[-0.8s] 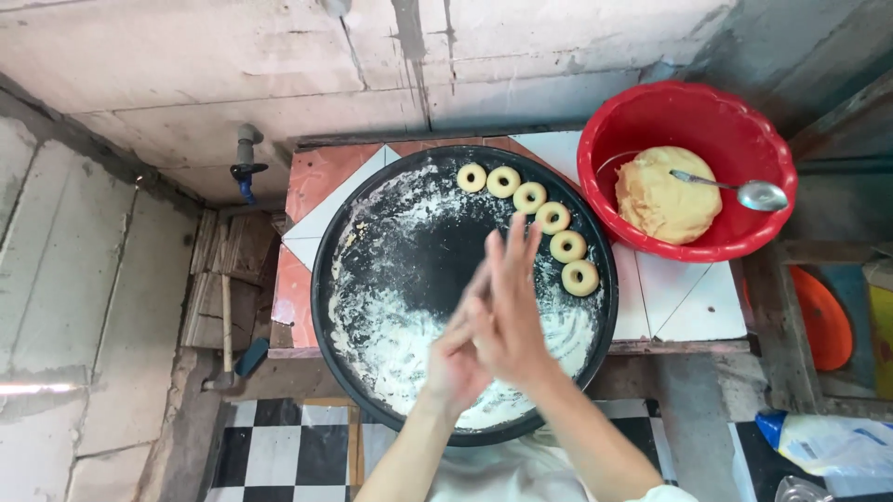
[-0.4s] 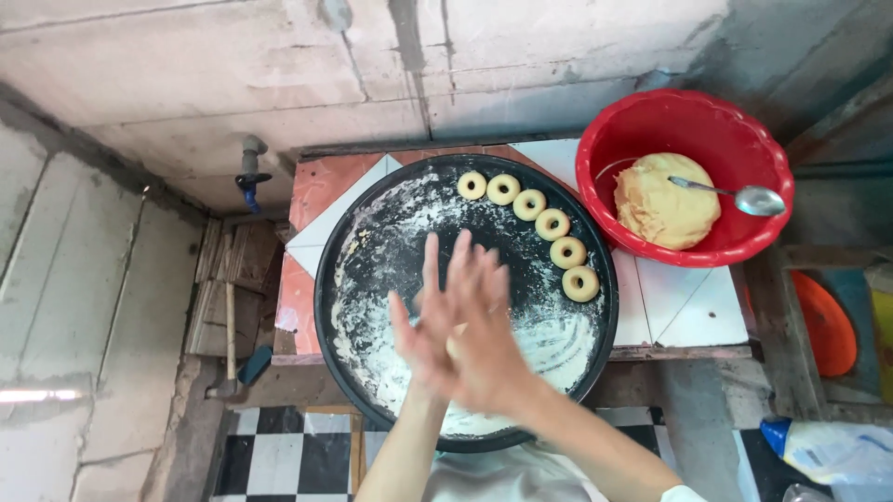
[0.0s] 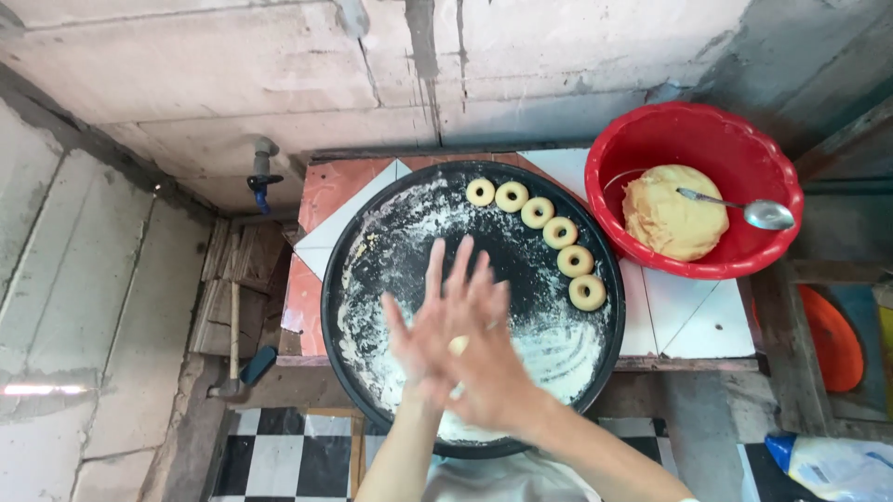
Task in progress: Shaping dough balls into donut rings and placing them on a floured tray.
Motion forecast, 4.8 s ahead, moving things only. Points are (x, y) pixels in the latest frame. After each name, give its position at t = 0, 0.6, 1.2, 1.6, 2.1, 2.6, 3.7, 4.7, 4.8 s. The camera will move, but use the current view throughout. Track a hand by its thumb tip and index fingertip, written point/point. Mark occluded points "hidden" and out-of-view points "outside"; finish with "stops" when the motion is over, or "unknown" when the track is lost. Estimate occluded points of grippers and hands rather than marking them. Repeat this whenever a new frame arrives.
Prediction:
small dough ball: (459, 344) (468, 332) hidden hidden hidden (489, 321) (510, 341) (494, 327) (491, 325)
left hand: (383, 293)/(442, 238) (395, 299)/(456, 256) (411, 292)/(474, 261) (471, 301)/(482, 260) (536, 327)/(520, 257) (493, 292)/(481, 260) (570, 378)/(536, 271) (485, 291)/(478, 227) (449, 297)/(470, 234)
right hand: (412, 375)/(413, 308) (427, 324)/(429, 258) (403, 365)/(388, 295) (444, 290)/(449, 226) (541, 260)/(493, 231) (502, 288)/(459, 265) (538, 259)/(481, 250) (441, 375)/(420, 308) (443, 320)/(479, 240)

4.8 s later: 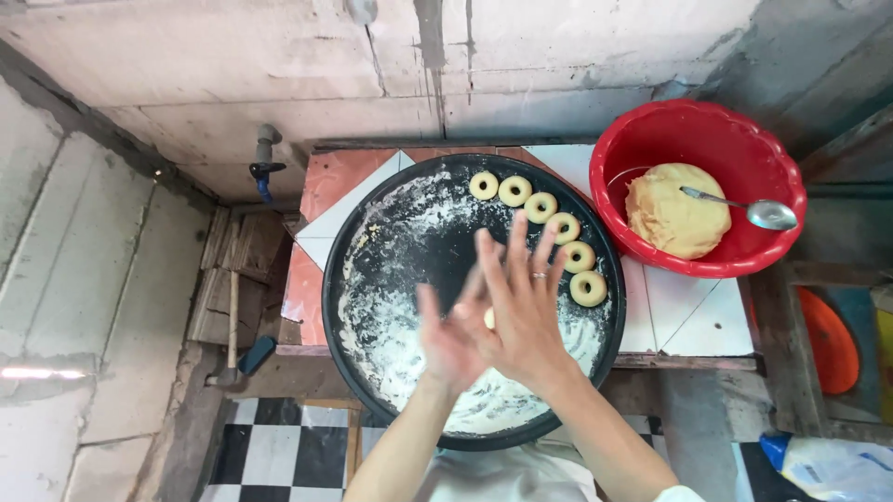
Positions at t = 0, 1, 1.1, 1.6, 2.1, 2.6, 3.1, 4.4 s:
small dough ball: (491, 319) (483, 303) (484, 308) (484, 333) (471, 337) (457, 319) stops
left hand: (450, 290)/(472, 228) (432, 282)/(466, 264) (427, 280)/(466, 255) (438, 277)/(497, 249) (427, 278)/(484, 248) (395, 272)/(459, 234) (404, 279)/(460, 243) (403, 263)/(449, 235)
right hand: (443, 313)/(481, 234) (443, 292)/(445, 229) (447, 314)/(446, 249) (473, 282)/(481, 219) (442, 275)/(450, 221) (454, 338)/(455, 297) (455, 345)/(457, 320) (454, 329)/(462, 297)

